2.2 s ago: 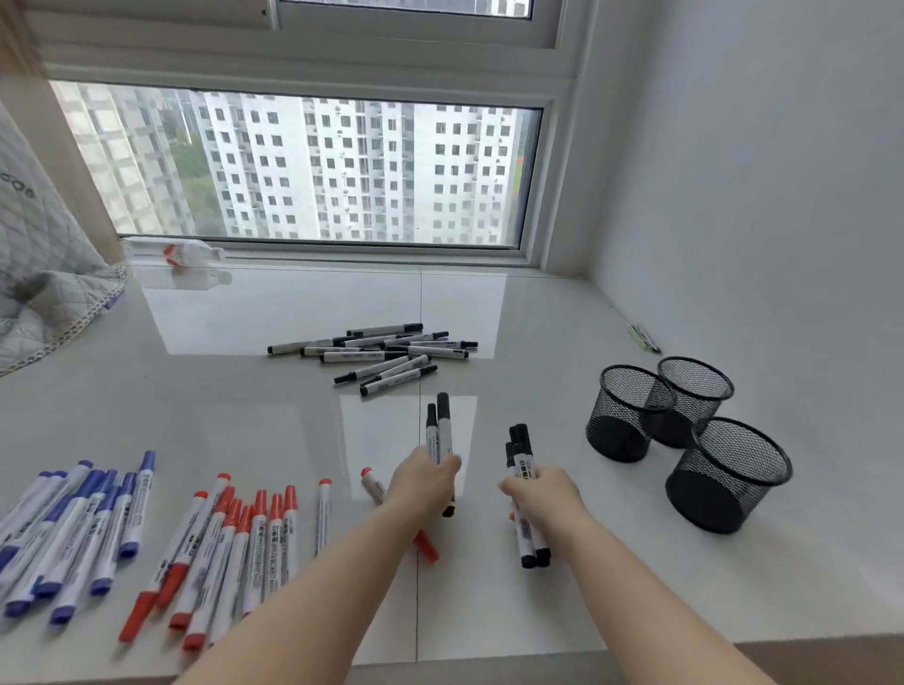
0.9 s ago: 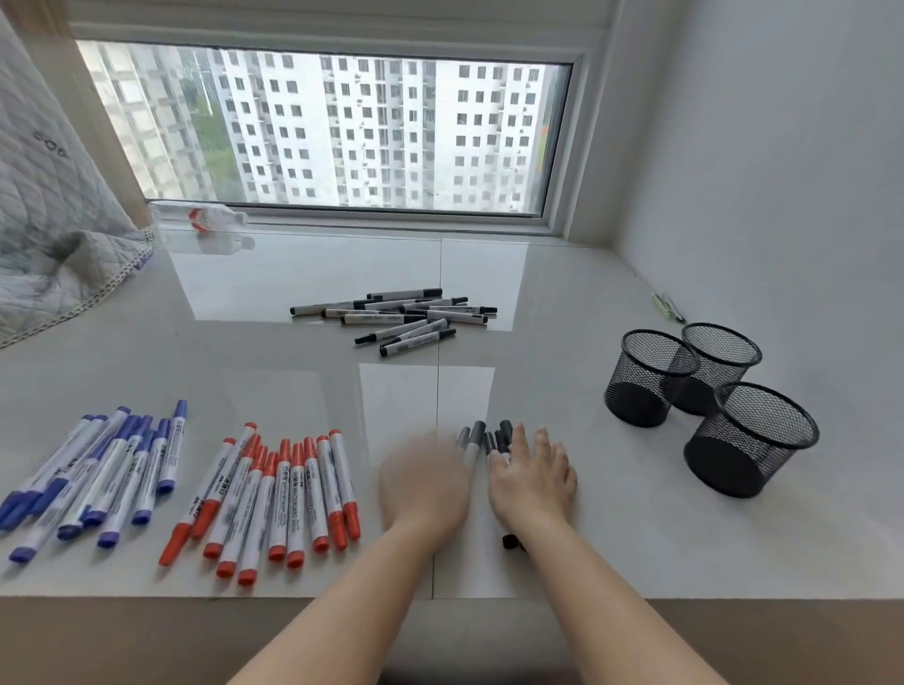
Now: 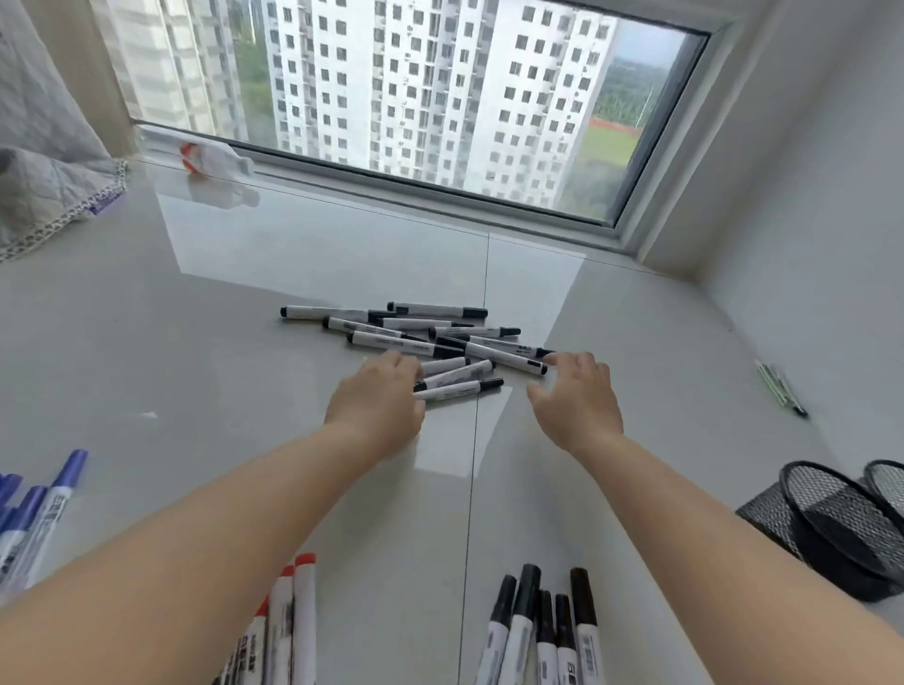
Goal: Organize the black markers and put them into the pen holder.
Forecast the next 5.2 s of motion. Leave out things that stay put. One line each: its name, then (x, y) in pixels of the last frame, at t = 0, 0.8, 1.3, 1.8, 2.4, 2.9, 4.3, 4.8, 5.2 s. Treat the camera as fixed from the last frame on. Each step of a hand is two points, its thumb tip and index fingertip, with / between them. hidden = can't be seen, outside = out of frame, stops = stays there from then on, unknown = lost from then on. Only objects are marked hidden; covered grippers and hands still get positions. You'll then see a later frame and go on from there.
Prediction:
bunch of black markers: (452, 380) (432, 378) (438, 384) (468, 482) (471, 601) (465, 589) hidden hidden hidden
bunch of black markers: (501, 353) (487, 350) (543, 383) (654, 544) outside outside hidden hidden hidden
bunch of black markers: (381, 314) (381, 314) (381, 314) (381, 314) (381, 314) (381, 314) (337, 313) (356, 317) (398, 291)
bunch of black markers: (395, 340) (395, 340) (395, 340) (395, 340) (395, 340) (395, 340) (397, 342) (419, 367) (504, 391)
left hand: (422, 391)/(417, 367) (440, 376)/(416, 368) (431, 376)/(412, 376) (460, 504)/(459, 495) (457, 653)/(446, 599) (488, 667)/(459, 575) (288, 309)/(296, 298) (348, 310)/(346, 303) (392, 289)/(384, 290)
right hand: (538, 376)/(548, 353) (498, 348)/(506, 339) (544, 402)/(562, 402) (629, 560)/(652, 586) outside/(675, 655) outside/(658, 653) (374, 340)/(375, 328) (378, 356)/(387, 339) (462, 378)/(478, 366)

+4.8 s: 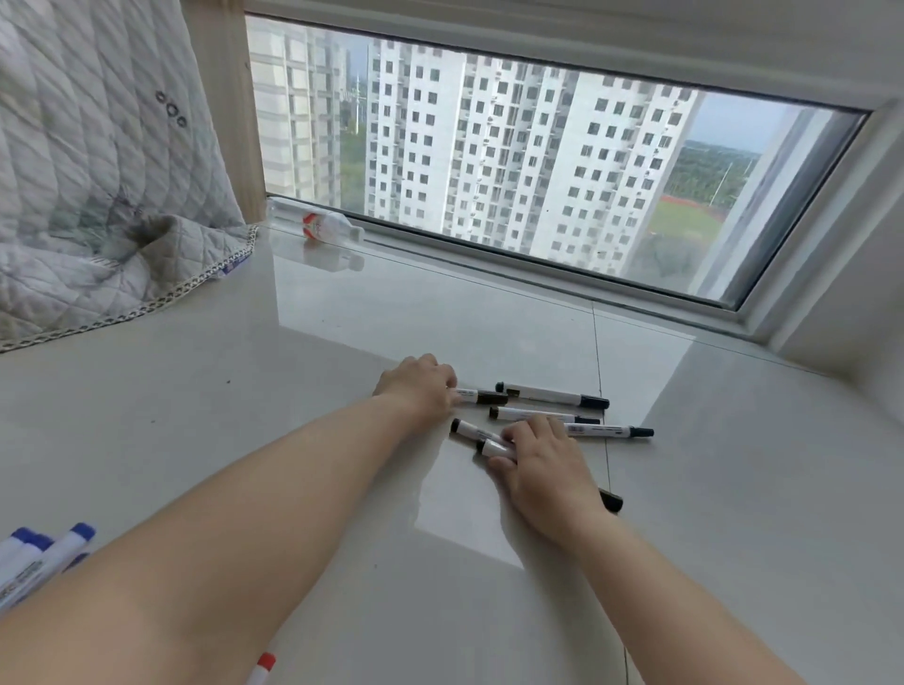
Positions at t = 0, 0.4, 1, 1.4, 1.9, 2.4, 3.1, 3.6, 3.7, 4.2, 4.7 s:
bunch of black markers: (459, 394) (512, 370) (532, 374) (540, 426) (531, 415) (532, 407) (598, 588) outside outside outside outside
bunch of black markers: (534, 463) (642, 508) (669, 540) (759, 598) (738, 598) (629, 479) outside outside outside outside outside
left hand: (457, 388)/(452, 379) (507, 369)/(498, 369) (508, 376)/(504, 369) (524, 461)/(505, 456) (504, 444)/(496, 422) (532, 426)/(510, 420) (574, 633)/(540, 624) outside outside outside outside
right hand: (490, 446)/(498, 426) (592, 487)/(607, 471) (612, 512)/(647, 515) (736, 602)/(761, 619) (701, 559)/(682, 547) (600, 460)/(587, 438) outside outside outside outside outside

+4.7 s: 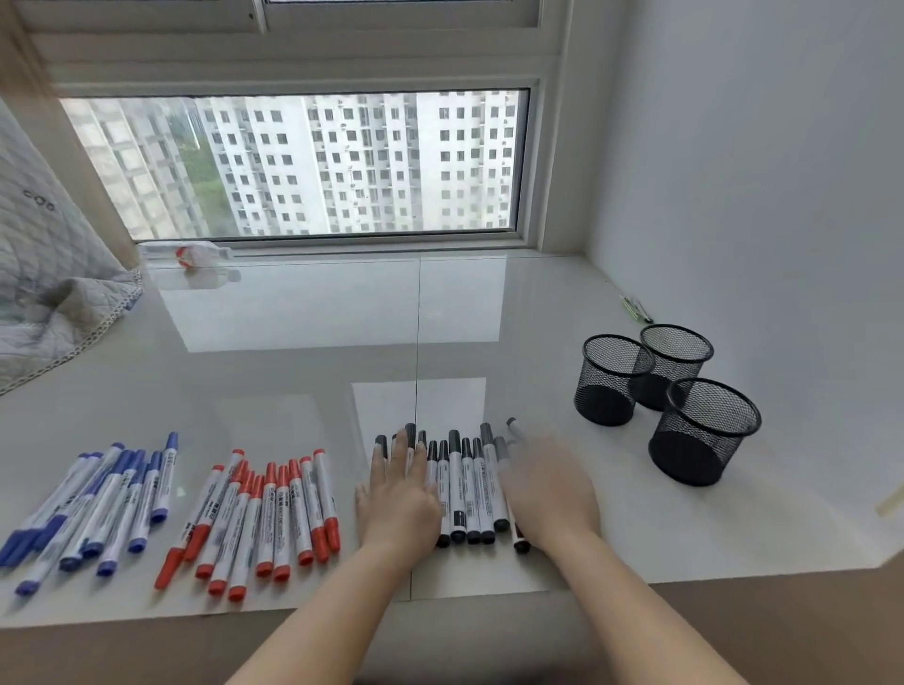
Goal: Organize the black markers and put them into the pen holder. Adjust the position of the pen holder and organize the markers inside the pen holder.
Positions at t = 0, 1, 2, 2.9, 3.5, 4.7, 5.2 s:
black mesh pen holder: (612, 380) (612, 380) (613, 376) (549, 360) (308, 352) (297, 367) (297, 367)
black mesh pen holder: (702, 432) (702, 432) (694, 430) (676, 398) (422, 361) (390, 359) (390, 359)
bunch of black markers: (400, 459) (407, 453) (393, 480) stops
bunch of black markers: (518, 449) (525, 443) (556, 472) stops
left hand: (429, 474)/(417, 435) (447, 442)/(422, 421) (614, 404)/(572, 355) (565, 386)/(527, 349) (331, 366)/(287, 349) (432, 400)/(425, 374) (492, 425)/(472, 416)
right hand: (504, 462)/(536, 429) (491, 453)/(505, 420) (658, 438)/(760, 416) (631, 408)/(692, 390) (392, 375)/(436, 353) (582, 387)/(609, 374) (635, 369)/(701, 366)

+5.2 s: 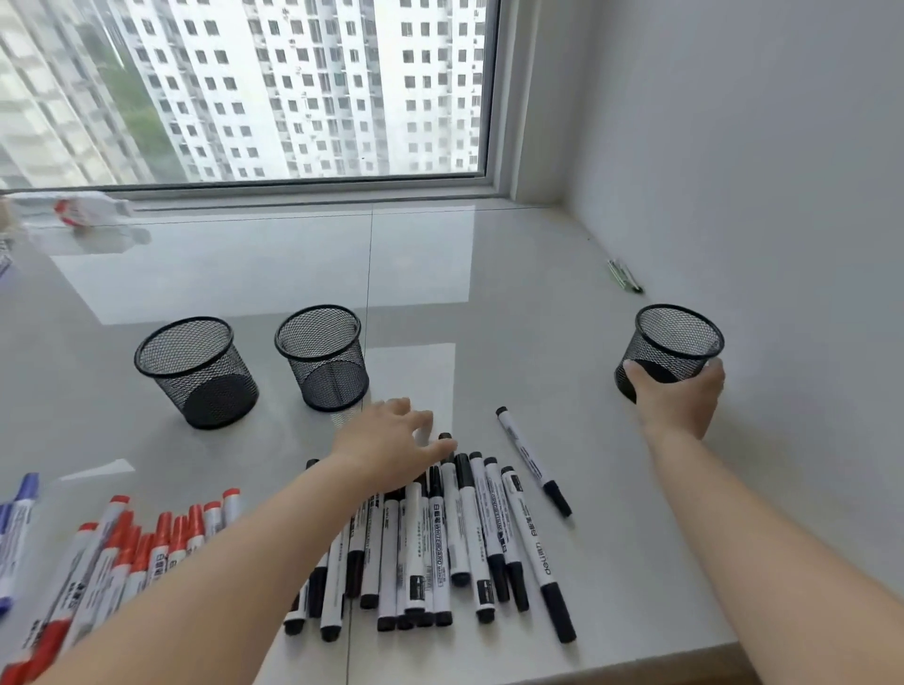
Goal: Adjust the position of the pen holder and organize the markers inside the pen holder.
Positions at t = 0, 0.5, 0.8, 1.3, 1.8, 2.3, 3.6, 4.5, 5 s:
black mesh pen holder: (670, 353) (566, 328) (436, 345) (413, 355) (425, 372) stops
bunch of black markers: (316, 579) (316, 579) (316, 579) (316, 579) (311, 550) (324, 534) (304, 487) (361, 239) (399, 297)
bunch of black markers: (537, 508) (537, 508) (533, 501) (526, 489) (520, 478) (526, 477) (522, 442) (481, 226) (477, 290)
left hand: (455, 440)/(432, 421) (438, 427)/(423, 409) (338, 441)/(330, 418) (298, 447)/(290, 434) (347, 491)/(308, 464) (347, 500)/(304, 478) (319, 474)/(307, 493) (398, 229)/(390, 243) (425, 291)/(418, 307)
right hand: (627, 359)/(704, 354) (527, 345)/(589, 322) (405, 369)/(455, 335) (400, 383)/(452, 340) (494, 466)/(504, 441) (502, 481)/(539, 449) (527, 459)/(546, 457) (450, 200)/(425, 234) (442, 290)/(432, 316)

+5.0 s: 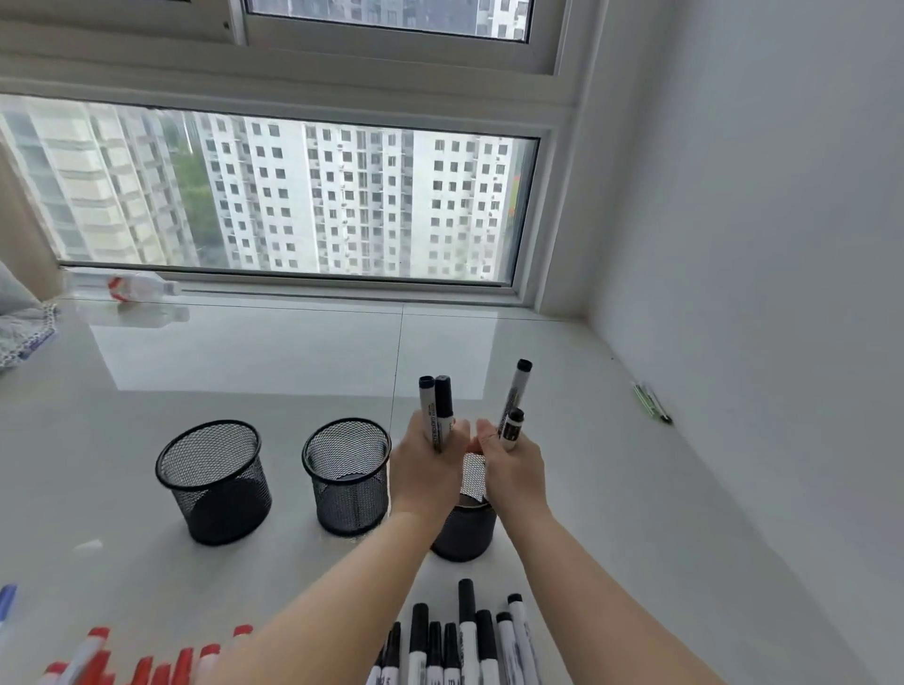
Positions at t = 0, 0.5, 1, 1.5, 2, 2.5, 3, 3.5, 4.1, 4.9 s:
bunch of black markers: outside outside outside (374, 678) (368, 654) (366, 626) (359, 642) (386, 422) (448, 436) (460, 467)
bunch of black markers: (506, 644) (506, 644) (506, 644) (504, 640) (505, 624) (514, 606) (568, 543) (534, 412) (522, 436) (510, 452)
bunch of black markers: (436, 424) (456, 468) stops
bunch of black markers: (511, 417) (498, 457) (484, 454) stops
left hand: (462, 417)/(453, 433) (465, 454)/(437, 422) (384, 607)/(385, 587) (397, 661)/(356, 602) (378, 657)/(343, 599) (368, 652)/(340, 640) (374, 636)/(343, 654) (415, 413)/(403, 435) (472, 427)/(473, 443) (471, 456)/(472, 435)
right hand: (478, 417)/(466, 443) (486, 431)/(501, 428) (533, 604)/(531, 598) (487, 662)/(533, 629) (500, 659)/(539, 638) (534, 665)/(547, 651) (544, 564)/(553, 569) (501, 393)/(513, 413) (485, 432)/(493, 465) (502, 439)/(511, 411)

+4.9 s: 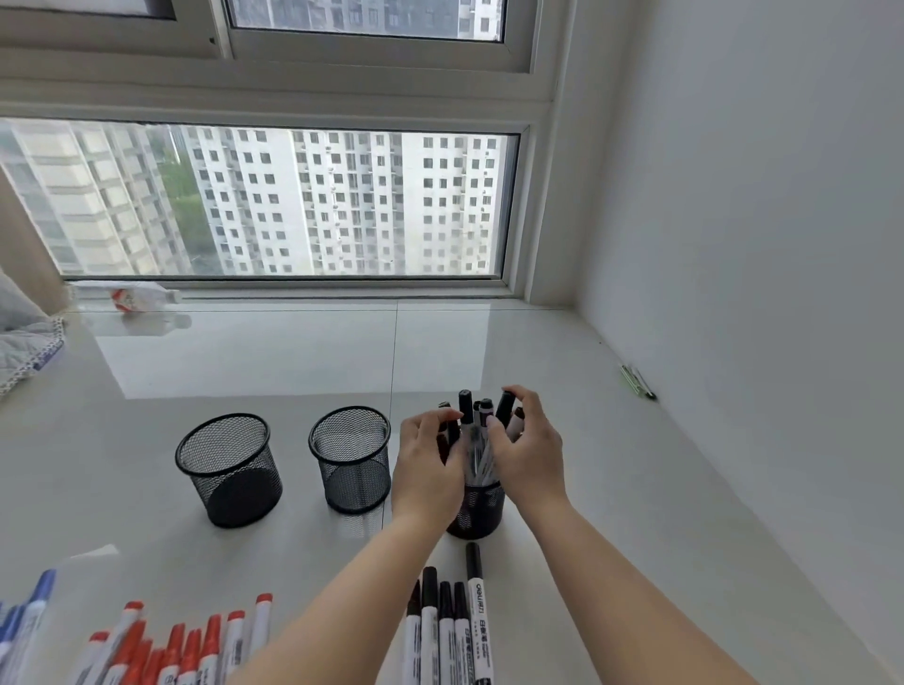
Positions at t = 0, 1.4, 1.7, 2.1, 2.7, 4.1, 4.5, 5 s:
bunch of black markers: (421, 631) (420, 579) (415, 570) (387, 560) (383, 467) (437, 415) (473, 439) (476, 458)
bunch of black markers: (466, 626) (473, 633) (479, 580) (503, 597) (560, 403) (489, 427) (507, 441) (508, 454)
left hand: (464, 434)/(464, 415) (424, 650)/(398, 592) (397, 633)/(380, 612) (382, 620)/(363, 621) (393, 503)/(386, 523) (461, 415)/(453, 424) (497, 446)/(463, 444) (482, 399)/(478, 400)
right hand: (491, 416)/(498, 391) (457, 630)/(469, 578) (475, 613)/(490, 588) (493, 625)/(503, 641) (545, 374)/(531, 406) (504, 407)/(489, 394) (525, 428)/(523, 404) (521, 439)/(514, 413)

